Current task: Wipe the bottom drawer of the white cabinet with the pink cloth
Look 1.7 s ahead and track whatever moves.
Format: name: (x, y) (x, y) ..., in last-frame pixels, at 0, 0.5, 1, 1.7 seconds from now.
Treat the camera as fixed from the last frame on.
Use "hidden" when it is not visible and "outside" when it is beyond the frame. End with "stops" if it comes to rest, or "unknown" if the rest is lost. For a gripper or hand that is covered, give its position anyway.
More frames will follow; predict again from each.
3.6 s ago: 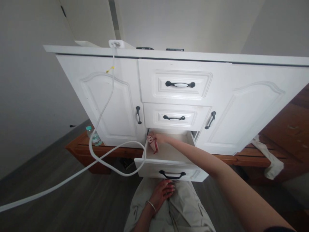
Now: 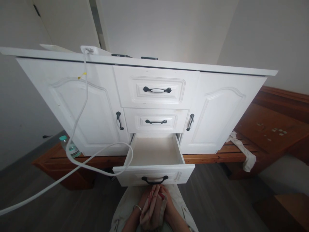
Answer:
pink cloth with red trim: (153, 209) (152, 208) (150, 206) (146, 203)

